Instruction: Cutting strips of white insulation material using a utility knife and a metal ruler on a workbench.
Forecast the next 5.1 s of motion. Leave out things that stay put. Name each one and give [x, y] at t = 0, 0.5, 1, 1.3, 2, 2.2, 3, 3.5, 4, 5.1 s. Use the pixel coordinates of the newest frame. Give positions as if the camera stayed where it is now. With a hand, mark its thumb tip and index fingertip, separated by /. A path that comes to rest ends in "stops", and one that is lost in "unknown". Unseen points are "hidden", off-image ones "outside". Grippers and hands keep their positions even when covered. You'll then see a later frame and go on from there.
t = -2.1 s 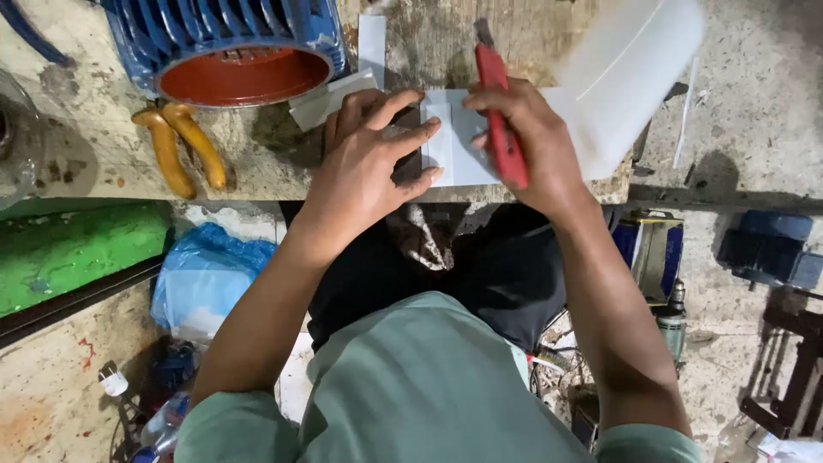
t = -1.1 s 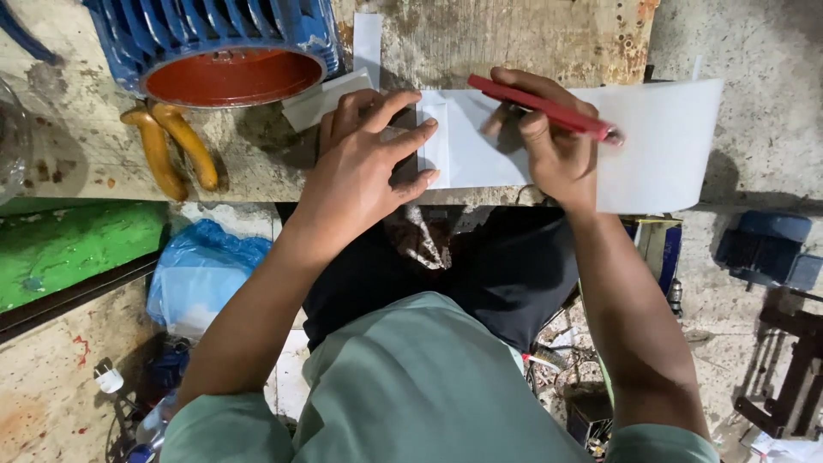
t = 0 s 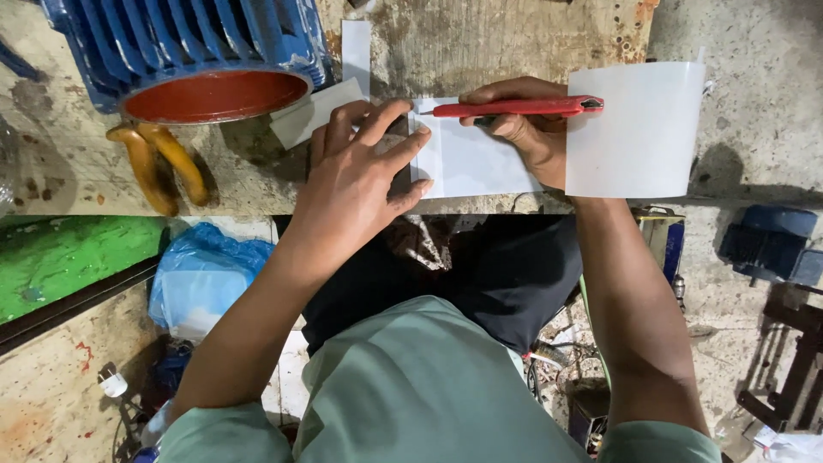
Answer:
red utility knife: [512, 107] [521, 110] [597, 118] [683, 151] [621, 155] [593, 155] [579, 158] [570, 161] [562, 156] [532, 142]
long white insulation sheet: [604, 135] [611, 140] [556, 158] [612, 156] [605, 151] [588, 147] [634, 120] [631, 107] [605, 91] [534, 126]
small white insulation strip: [426, 148] [429, 150] [427, 149] [426, 141] [438, 159] [431, 171] [330, 149] [257, 140] [254, 162] [254, 162]
metal try-square ruler: hidden hidden outside outside outside outside outside outside outside [514, 40]
left hand: [423, 184]/[422, 139] [423, 184]/[421, 141] [424, 183]/[420, 142] [445, 181]/[431, 139] [463, 200]/[459, 152] [456, 204]/[456, 159] [337, 202]/[337, 192] [275, 191]/[275, 188] outside [490, 202]/[525, 169]
right hand: [493, 126]/[479, 95] [504, 129]/[487, 96] [605, 116]/[523, 104] [644, 150]/[672, 128] [598, 159]/[636, 131] [595, 168]/[615, 129] [593, 170]/[617, 131] [571, 173]/[585, 120] [543, 169]/[552, 112] [547, 159]/[516, 136]

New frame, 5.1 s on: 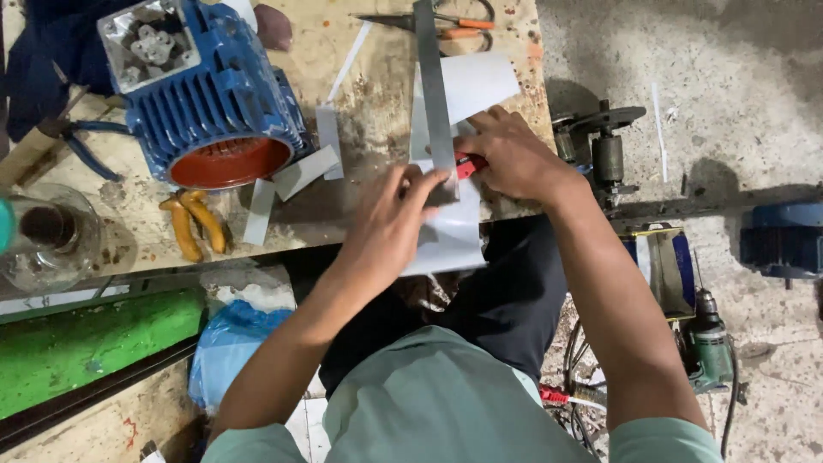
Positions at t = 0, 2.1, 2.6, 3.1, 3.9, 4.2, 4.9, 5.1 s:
red utility knife: [469, 165] hidden [630, 91] [658, 157] [647, 166] [633, 165] [636, 157] [635, 156]
long white insulation sheet: [457, 148] [468, 134] [511, 146] [534, 167] [523, 173] [525, 166] [519, 166] [517, 161]
metal try-square ruler: [435, 96] [389, 128] [392, 123] [383, 120] [388, 123] [392, 119] [382, 126] [382, 126]
left hand: [428, 205]/[443, 173] [420, 227]/[402, 212] [395, 210]/[417, 191] [402, 208]/[410, 189] [412, 238]/[385, 182] [411, 239]/[401, 205] [395, 244]/[386, 216] [388, 245]/[386, 226]

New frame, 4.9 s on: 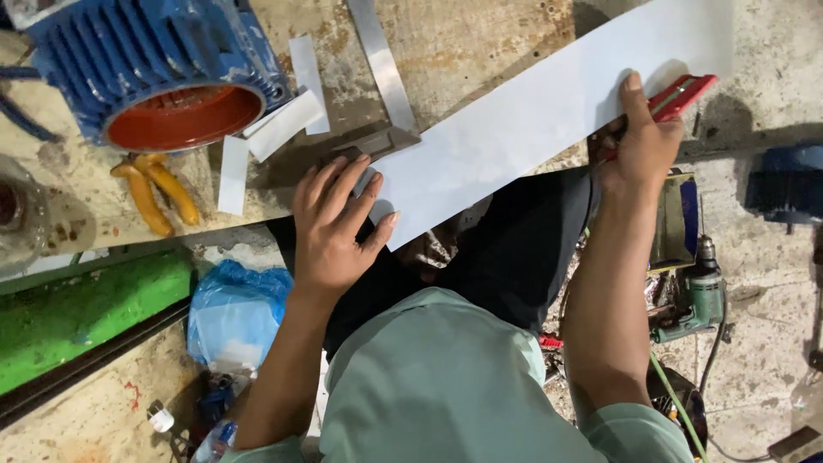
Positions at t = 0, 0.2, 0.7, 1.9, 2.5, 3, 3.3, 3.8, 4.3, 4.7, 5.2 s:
red utility knife: [678, 99] [676, 98] [686, 95] [701, 129] [690, 199] [553, 296] [493, 156] outside [479, 198] [484, 209] [475, 216]
long white insulation sheet: [540, 113] [538, 107] [549, 106] [553, 129] [553, 152] [486, 125] [426, 95] [466, 123] [404, 45] [412, 47] [413, 59]
metal try-square ruler: [383, 67] [383, 67] [383, 67] [383, 67] [383, 67] [383, 67] [383, 67] outside [414, 61] [437, 52] [414, 66]
left hand: [396, 211]/[384, 178] [387, 213]/[384, 190] [442, 223]/[429, 174] [414, 228]/[394, 184] [564, 232]/[555, 151] [538, 186]/[490, 101] [538, 201]/[491, 108] [502, 196]/[486, 98] [398, 86]/[378, 15] [445, 118]/[397, 27] [448, 141]/[415, 51]
right hand: [631, 77]/[636, 96] [633, 78]/[642, 86] [645, 72]/[648, 88] [656, 106]/[658, 122] [648, 177]/[660, 174] [536, 304]/[524, 311] [483, 174]/[449, 150] [416, 18]/outside [535, 182]/[458, 160] [518, 199]/[462, 173] [465, 210]/[447, 180]

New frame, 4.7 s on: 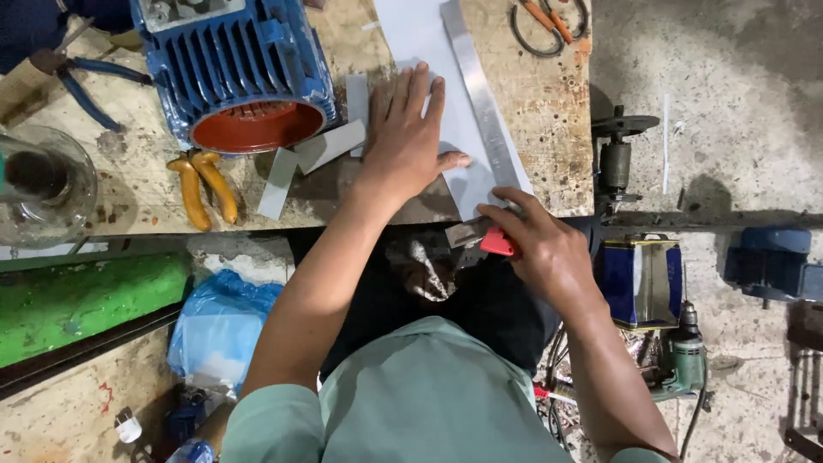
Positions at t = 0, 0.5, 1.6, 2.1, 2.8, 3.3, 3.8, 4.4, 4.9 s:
red utility knife: [499, 242] [491, 247] [449, 258] [458, 253] [451, 256] [457, 256] [462, 262] [469, 261] [472, 255]
long white insulation sheet: [450, 96] [450, 107] [438, 109] [439, 115] [431, 115] [429, 119] stops
metal try-square ruler: [481, 103] [462, 111] [448, 118] [458, 125] [452, 125] [454, 126] stops
left hand: [470, 159]/[440, 79] [470, 179]/[452, 100] [445, 166]/[435, 64] [443, 163]/[446, 57] [439, 158]/[440, 54] [438, 155]/[443, 45] stops
right hand: [530, 237]/[483, 207] [481, 241]/[471, 211] [453, 239]/[444, 218] [463, 236]/[457, 215] [481, 256]/[453, 215] [487, 254]/[458, 215] [465, 236]/[458, 223] [464, 234]/[464, 223] [458, 231]/[463, 222]

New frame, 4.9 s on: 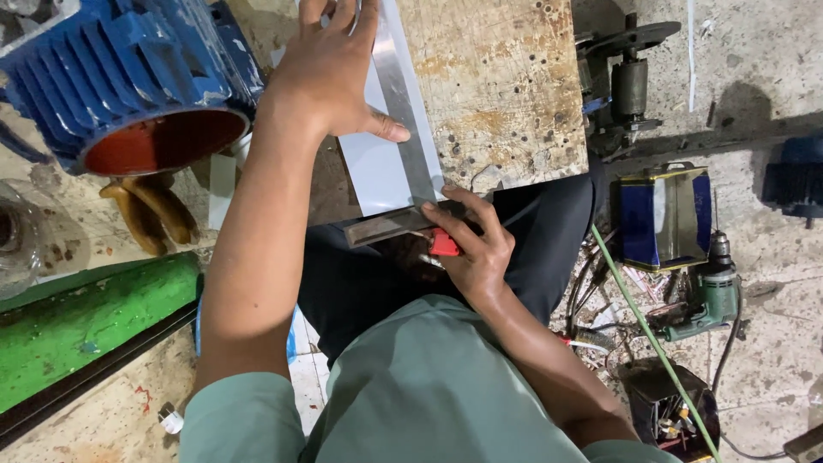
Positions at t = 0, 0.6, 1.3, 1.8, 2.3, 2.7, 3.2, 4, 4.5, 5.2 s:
red utility knife: [444, 242] [447, 240] [450, 242] [451, 241] [451, 242] [450, 242] [451, 241] [456, 245] [460, 243] [462, 242]
left hand: [402, 131]/outside [402, 133]/outside [401, 131]/outside [403, 132]/outside [403, 130]/outside [402, 128]/outside [402, 129]/outside [404, 132]/outside [408, 152]/outside [406, 149]/outside

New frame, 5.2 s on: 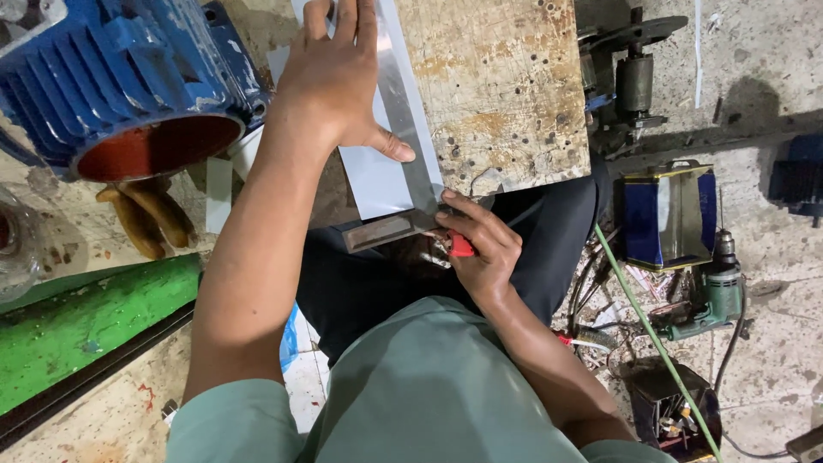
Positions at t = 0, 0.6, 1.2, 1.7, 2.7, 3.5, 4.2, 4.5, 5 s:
red utility knife: [462, 246] [461, 244] [472, 22] [403, 9] [408, 93] [464, 255] [479, 216] [403, 17] [380, 21]
left hand: [405, 150]/outside [404, 148]/outside [411, 147]/outside [410, 156]/outside [373, 83]/outside [412, 151]/outside [394, 128]/outside [407, 156]/outside [404, 162]/outside
right hand: [437, 222]/[440, 216] [430, 232]/[439, 216] [474, 6]/outside [391, 7]/outside [412, 102]/[403, 62] [464, 266]/[463, 236] [477, 238]/[477, 193] [392, 27]/outside [382, 24]/outside

